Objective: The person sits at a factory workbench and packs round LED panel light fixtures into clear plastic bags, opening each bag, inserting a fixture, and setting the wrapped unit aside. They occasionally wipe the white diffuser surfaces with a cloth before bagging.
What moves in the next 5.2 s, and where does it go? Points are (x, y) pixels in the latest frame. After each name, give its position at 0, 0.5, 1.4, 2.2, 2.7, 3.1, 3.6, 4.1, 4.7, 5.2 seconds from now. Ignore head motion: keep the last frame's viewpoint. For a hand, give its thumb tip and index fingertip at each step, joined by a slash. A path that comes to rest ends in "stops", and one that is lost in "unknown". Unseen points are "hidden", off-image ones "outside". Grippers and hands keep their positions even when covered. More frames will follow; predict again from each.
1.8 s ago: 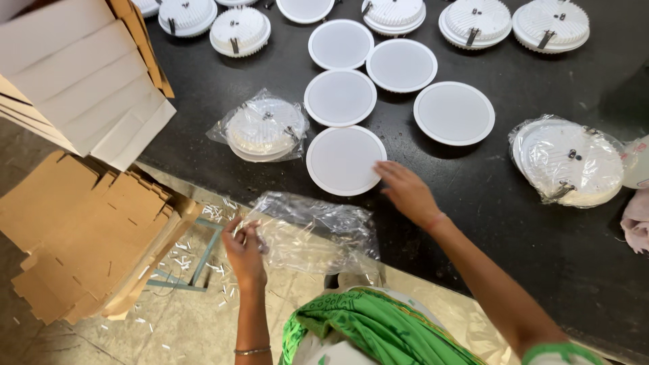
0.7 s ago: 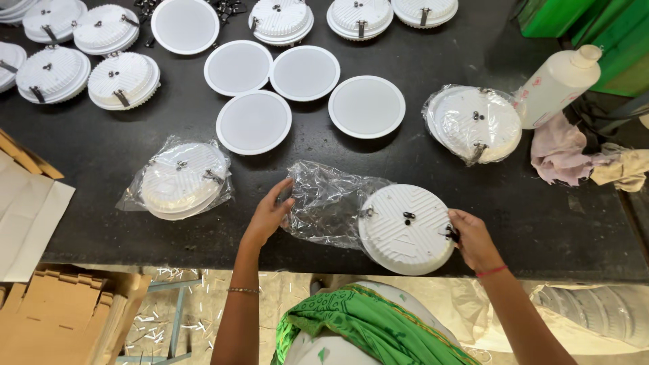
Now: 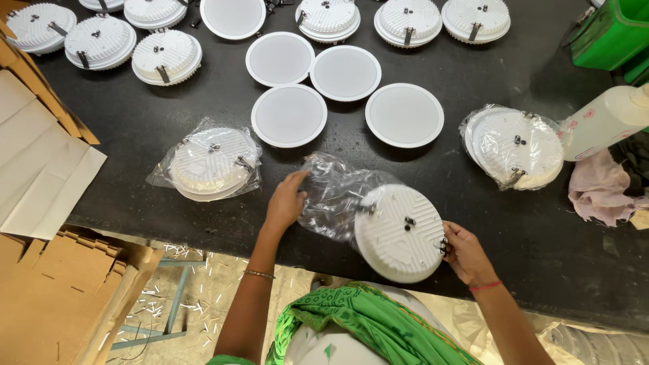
round white LED panel light: (400, 232) (397, 235) (385, 220) (380, 206) (368, 204) (378, 198) (379, 248) (398, 255) (381, 250) (383, 253)
clear plastic bag: (337, 197) (336, 198) (388, 189) (389, 217) (378, 218) (390, 189) (377, 232) (398, 238) (382, 239) (385, 245)
left hand: (305, 194)/(308, 170) (310, 192)/(311, 165) (458, 231)/(453, 229) (381, 287)/(373, 299) (364, 262)/(374, 241) (346, 195)/(347, 185) (364, 194)/(360, 187) (403, 216)/(389, 193) (378, 208)/(375, 189) (362, 214)/(383, 204)
right hand: (444, 228)/(434, 226) (445, 233)/(437, 230) (442, 243)/(434, 235) (415, 232)/(413, 218) (407, 224)/(401, 214) (489, 196)/(474, 186) (388, 209)/(383, 207) (392, 201)/(384, 202) (385, 201)/(380, 206) (394, 229)/(395, 215)

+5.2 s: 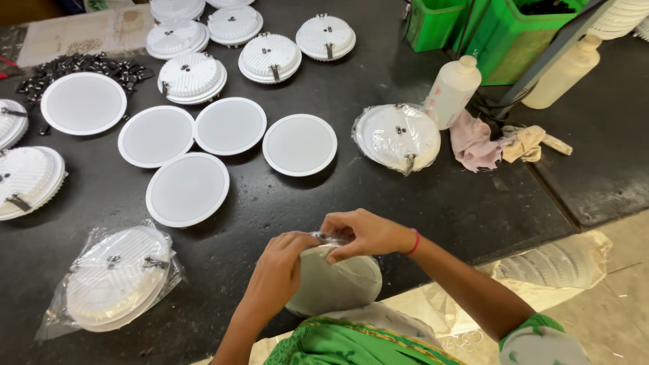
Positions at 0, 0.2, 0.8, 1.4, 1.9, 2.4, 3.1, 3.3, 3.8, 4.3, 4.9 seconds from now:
round white LED panel light: (335, 281) (352, 221) (415, 117) (420, 116) (410, 122) (387, 79) (389, 68) stops
clear plastic bag: (335, 272) (350, 221) (414, 119) (419, 118) (408, 124) (386, 80) (389, 69) stops
plastic-wrapped LED panel light: (118, 277) (118, 277) (118, 277) (125, 269) (287, 256) (349, 226) (393, 152) (403, 143) (414, 137) stops
plastic-wrapped LED panel light: (399, 137) (399, 137) (399, 137) (399, 137) (394, 146) (369, 101) (365, 92) stops
left hand: (298, 257)/(313, 238) (270, 246)/(261, 225) (240, 273)/(226, 261) (108, 283)/(104, 287) (268, 273)/(253, 276) (333, 246)/(314, 243) (384, 164)/(345, 168) (396, 155)/(359, 161) (365, 222)/(339, 204) (397, 307)/(367, 258) (314, 243)/(313, 247)
right hand: (334, 256)/(330, 240) (374, 189)/(376, 181) (449, 137)/(446, 136) (470, 195)/(467, 195) (435, 146)/(420, 149) (395, 87)/(388, 95) (492, 195)/(472, 194) (495, 304)/(479, 313) (424, 308)/(425, 312) (453, 318)/(448, 313) (415, 195)/(412, 190)

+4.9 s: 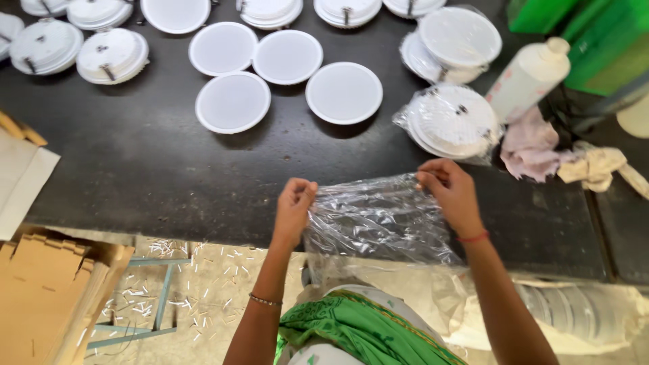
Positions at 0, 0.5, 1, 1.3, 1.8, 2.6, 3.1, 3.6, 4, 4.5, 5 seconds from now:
round white LED panel light: (344, 92) (344, 92) (344, 92) (344, 92) (344, 92) (344, 91) (375, 141) (339, 193) (307, 197) (309, 177) (318, 166)
clear plastic bag: (375, 220) (307, 213) (307, 187) (286, 189) (274, 187) (251, 181) (241, 181) (242, 201) (237, 184) (270, 167) (328, 178)
left hand: (313, 186)/(312, 190) (250, 211)/(248, 204) (257, 205)/(263, 204) (233, 193)/(230, 199) (231, 149)/(228, 154) (303, 192)/(290, 162) (284, 172)/(276, 156) (302, 187)/(291, 170) (311, 186)/(301, 169) (339, 180)/(341, 161) (306, 228)/(310, 183)
right hand: (424, 174)/(424, 169) (355, 174)/(359, 174) (343, 153)/(343, 155) (338, 150)/(336, 154) (331, 157)/(330, 162) (378, 106)/(361, 88) (401, 96)/(397, 101) (370, 165)/(364, 168) (349, 190)/(339, 188) (357, 184)/(349, 178) (362, 179)/(357, 173)

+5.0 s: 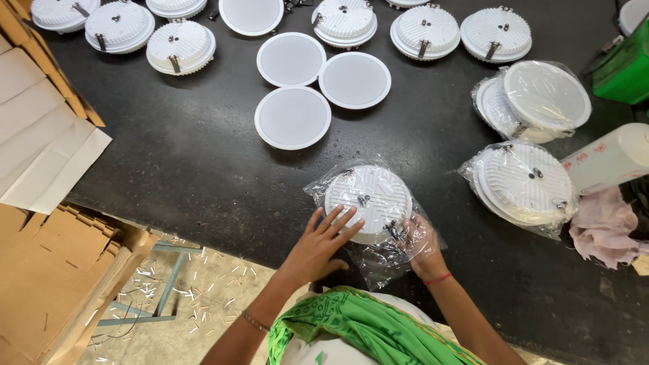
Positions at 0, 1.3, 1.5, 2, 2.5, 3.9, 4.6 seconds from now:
round white LED panel light: (368, 204) (379, 268) (390, 269) (385, 269) (380, 265) (529, 178) (529, 178)
clear plastic bag: (375, 218) (380, 247) (390, 250) (385, 251) (381, 257) (525, 179) (525, 179)
left hand: (345, 269)/(360, 223) (356, 215)/(358, 207) (382, 225)/(375, 210) (384, 222)/(368, 206) (358, 233)/(378, 228) (386, 317)/(392, 312) (413, 327)/(405, 297)
right hand: (408, 223)/(402, 215) (385, 224)/(385, 228) (386, 219)/(382, 227) (386, 218)/(383, 231) (390, 216)/(379, 224) (441, 361)/(431, 362) outside

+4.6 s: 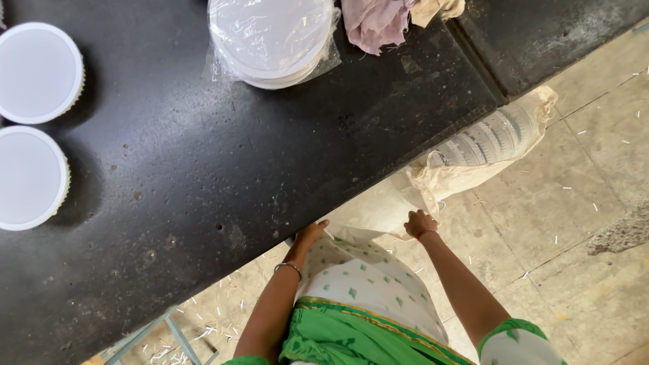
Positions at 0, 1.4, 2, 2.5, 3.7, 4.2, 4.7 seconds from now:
clear plastic bag: hidden hidden hidden hidden (172, 158) (100, 238) (90, 234)
left hand: (338, 213)/(319, 196) (333, 273)/(339, 260) (223, 254)/(247, 223) (140, 287)/(166, 253) (126, 198)/(131, 201) (98, 286)/(76, 283) (138, 260)/(120, 248)
right hand: (402, 222)/(408, 216) (380, 218)/(379, 213) (366, 224)/(356, 212) (379, 239)/(379, 237) (182, 112)/(186, 115) (154, 247)/(132, 209) (193, 255)/(163, 238)

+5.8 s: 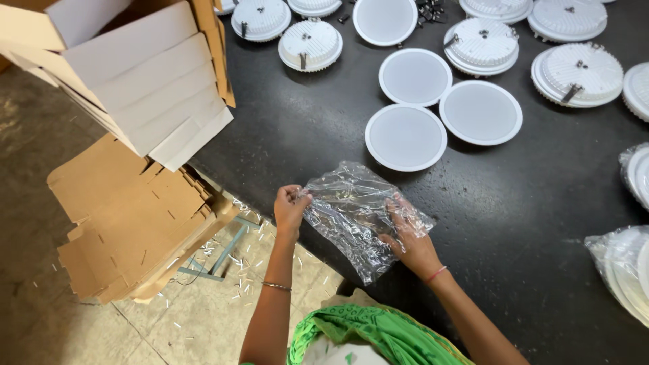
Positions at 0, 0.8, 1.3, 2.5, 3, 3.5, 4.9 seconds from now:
round white LED panel light: (406, 137) (406, 137) (406, 137) (438, 259) (418, 247) (412, 231) (423, 212)
clear plastic bag: (360, 218) (350, 220) (333, 212) (352, 187) (363, 184) (370, 191) (436, 218)
left hand: (313, 190)/(300, 183) (343, 165)/(333, 165) (366, 196)/(351, 168) (401, 221)/(403, 206) (406, 224)/(409, 210) (426, 241)/(431, 221) (404, 222)/(418, 216)
right hand: (378, 239)/(387, 202) (376, 258)/(387, 216) (399, 248)/(392, 236) (488, 238)/(477, 239) (456, 257)/(443, 253) (456, 252)/(444, 249) (549, 248)/(540, 233)

